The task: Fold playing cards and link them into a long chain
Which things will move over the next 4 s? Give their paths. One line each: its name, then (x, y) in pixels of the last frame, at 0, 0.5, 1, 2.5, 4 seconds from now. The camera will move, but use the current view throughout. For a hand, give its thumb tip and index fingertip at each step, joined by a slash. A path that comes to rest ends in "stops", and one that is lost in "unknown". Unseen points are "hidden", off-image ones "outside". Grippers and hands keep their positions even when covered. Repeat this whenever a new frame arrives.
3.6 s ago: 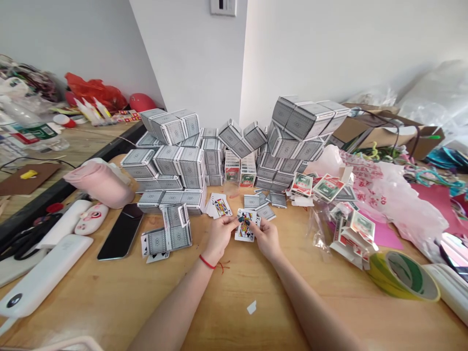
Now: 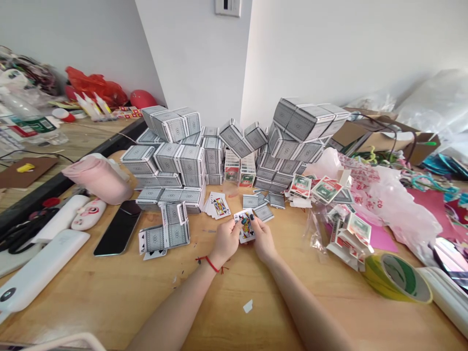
pair of playing cards: (245, 226) (240, 223) (243, 228) (242, 224) (240, 237)
left hand: (242, 222)/(238, 235) (238, 217)/(232, 230) (242, 222)/(235, 233) (233, 219)/(237, 206) (238, 224)/(240, 225)
right hand: (252, 218)/(245, 225) (248, 222)/(244, 235) (251, 221)/(247, 215) (250, 220)/(247, 208) (247, 222)/(246, 225)

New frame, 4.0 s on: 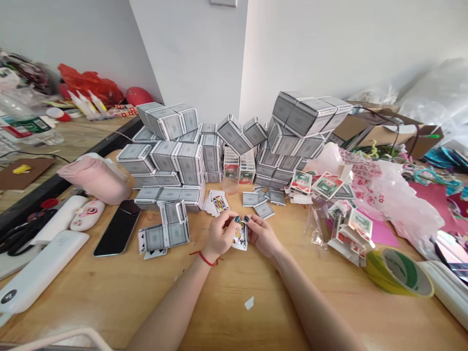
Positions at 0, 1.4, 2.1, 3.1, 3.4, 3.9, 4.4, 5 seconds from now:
pair of playing cards: (240, 235) (240, 230) (243, 230) (242, 217) (239, 224) (243, 222) (239, 225) (237, 230)

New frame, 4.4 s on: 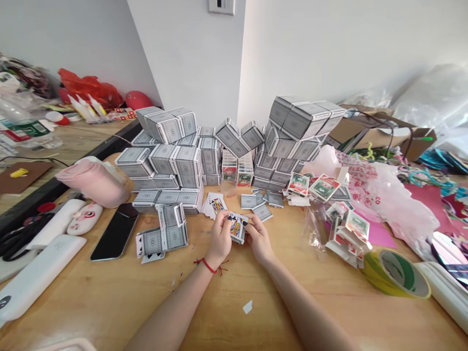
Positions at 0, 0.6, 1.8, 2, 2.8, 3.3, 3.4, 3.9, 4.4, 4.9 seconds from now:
pair of playing cards: (237, 227) (235, 232) (234, 236) (236, 233) (233, 227) (235, 230) (235, 227) (238, 221) (237, 223) (242, 225)
left hand: (231, 220)/(233, 218) (233, 219)/(232, 222) (236, 226)/(236, 218) (238, 223)/(238, 221) (240, 221)/(236, 226) (235, 217)/(236, 224) (232, 215)/(233, 222) (234, 219)/(237, 208) (228, 219)/(234, 204) (235, 223)/(244, 214)
right hand: (244, 224)/(242, 220) (243, 229)/(243, 227) (239, 231)/(235, 239) (240, 227)/(237, 235) (236, 229)/(232, 235) (238, 226)/(238, 232) (238, 225)/(240, 229) (239, 224)/(236, 225) (245, 224)/(238, 220) (246, 225)/(238, 220)

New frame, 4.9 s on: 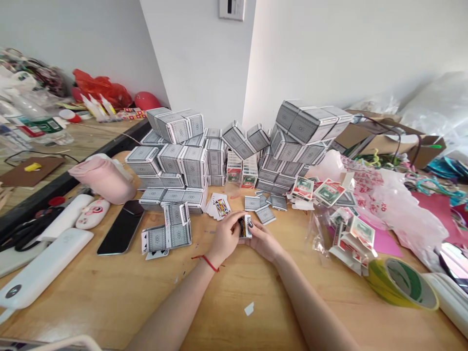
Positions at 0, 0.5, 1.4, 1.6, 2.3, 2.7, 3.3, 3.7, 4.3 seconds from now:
pair of playing cards: (246, 226) (245, 226) (249, 220) (256, 218) (252, 216) (250, 220) (246, 221) (246, 223) (246, 226)
left hand: (239, 224)/(248, 215) (239, 222)/(242, 215) (234, 218)/(234, 212) (227, 214)/(225, 207) (247, 231)/(246, 231) (244, 230)/(244, 229) (240, 233)/(241, 230) (242, 235)/(244, 230) (242, 237)/(245, 233)
right hand: (250, 227)/(242, 221) (248, 224)/(244, 226) (257, 216)/(249, 216) (263, 214)/(257, 214) (259, 211)/(254, 213) (257, 217)/(255, 213) (249, 219)/(248, 213) (249, 220)/(245, 216) (249, 223)/(244, 222)

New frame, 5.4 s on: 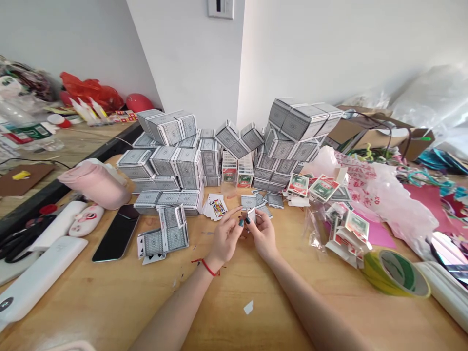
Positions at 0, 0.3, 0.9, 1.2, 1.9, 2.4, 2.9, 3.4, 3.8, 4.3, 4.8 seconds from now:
pair of playing cards: (248, 216) (247, 219) (240, 218) (246, 219) (245, 223) (243, 223) (241, 221) (242, 223) stops
left hand: (242, 225)/(242, 235) (237, 216)/(240, 225) (238, 224)/(234, 220) (246, 232)/(240, 213) (246, 236)/(245, 215) (244, 235)/(245, 214) (237, 229)/(242, 210) (240, 233)/(246, 211) (242, 235)/(249, 215) (242, 236)/(251, 217) (244, 234)/(248, 214)
right hand: (248, 221)/(252, 211) (243, 229)/(251, 212) (243, 228)/(248, 207) (248, 224)/(248, 209) (249, 230)/(249, 211) (247, 232)/(246, 212) (247, 220)/(246, 234) (248, 219)/(249, 233) (248, 221)/(250, 235) stops

